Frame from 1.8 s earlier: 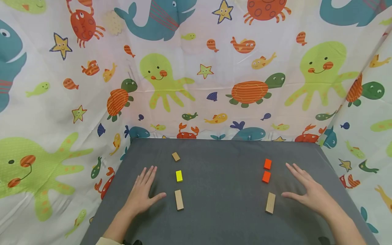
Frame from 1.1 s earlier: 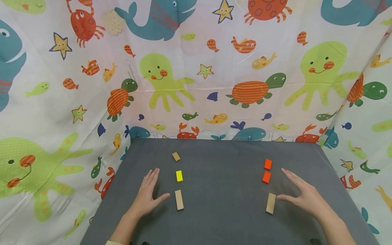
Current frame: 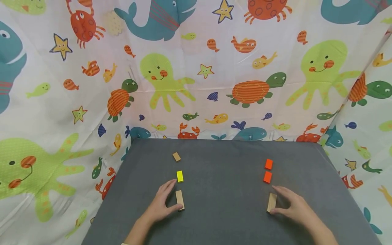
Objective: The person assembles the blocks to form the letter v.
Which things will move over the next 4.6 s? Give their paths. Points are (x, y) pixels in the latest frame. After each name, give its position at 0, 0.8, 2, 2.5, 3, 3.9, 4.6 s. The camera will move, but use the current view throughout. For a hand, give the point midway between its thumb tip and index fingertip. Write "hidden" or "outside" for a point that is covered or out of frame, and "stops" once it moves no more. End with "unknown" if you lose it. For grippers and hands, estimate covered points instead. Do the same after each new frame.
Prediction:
long plain wooden block: (179, 200) (179, 200) (182, 200) (187, 196) (195, 192) (209, 189) (215, 191)
left hand: (182, 191) (185, 202) (187, 199) (192, 195) (199, 191) (213, 188) (219, 192)
right hand: (271, 198) (268, 206) stops

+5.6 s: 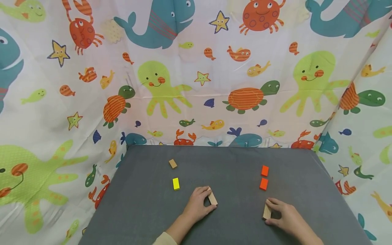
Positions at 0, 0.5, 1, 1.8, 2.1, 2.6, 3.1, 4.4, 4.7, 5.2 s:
long plain wooden block: (268, 210) (263, 205) (261, 200) (252, 194) (248, 192) (238, 191) (232, 191) (223, 195) stops
right hand: (265, 211) (262, 206) (260, 201) (251, 194) (247, 191) (238, 190) (231, 191) (222, 195) stops

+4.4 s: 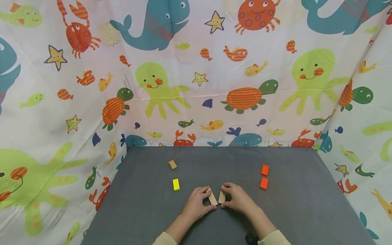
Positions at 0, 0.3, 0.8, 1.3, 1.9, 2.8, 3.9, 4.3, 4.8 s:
left hand: (216, 197) (216, 197) (217, 197) (223, 207) (224, 210) stops
right hand: (221, 196) (220, 197) (221, 197) (221, 197) (220, 196) (241, 183) (260, 180) (262, 182) (263, 183)

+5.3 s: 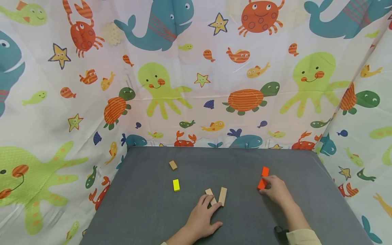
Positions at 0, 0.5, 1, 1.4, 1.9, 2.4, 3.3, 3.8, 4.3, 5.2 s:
small red block: (262, 184) (254, 180) (246, 178) (240, 178) (234, 178) (230, 178) (225, 182) stops
right hand: (262, 184) (254, 180) (246, 177) (240, 177) (234, 177) (230, 178) (225, 181) (225, 181) (226, 177) (234, 172)

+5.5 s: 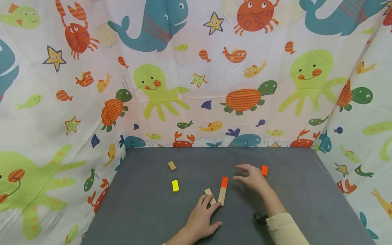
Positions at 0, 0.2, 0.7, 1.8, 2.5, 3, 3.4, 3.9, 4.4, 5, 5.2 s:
small red block: (265, 170) (265, 170) (265, 170) (265, 170) (265, 170) (264, 172) (263, 171) (257, 168) (251, 167) (243, 166) (241, 166)
right hand: (236, 171) (239, 171) (246, 170) (262, 170) (264, 169) (264, 171) (263, 170) (257, 168) (251, 166) (243, 165) (241, 165)

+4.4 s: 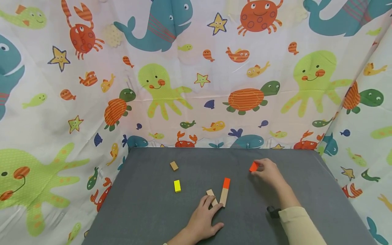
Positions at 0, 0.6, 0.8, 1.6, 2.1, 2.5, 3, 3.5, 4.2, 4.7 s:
small red block: (254, 167) (246, 167) (243, 167) (235, 166) (232, 168) (230, 170) (228, 173) (228, 174) stops
right hand: (254, 167) (246, 166) (243, 166) (235, 166) (232, 167) (230, 170) (229, 171) (229, 172) (228, 172) (227, 176)

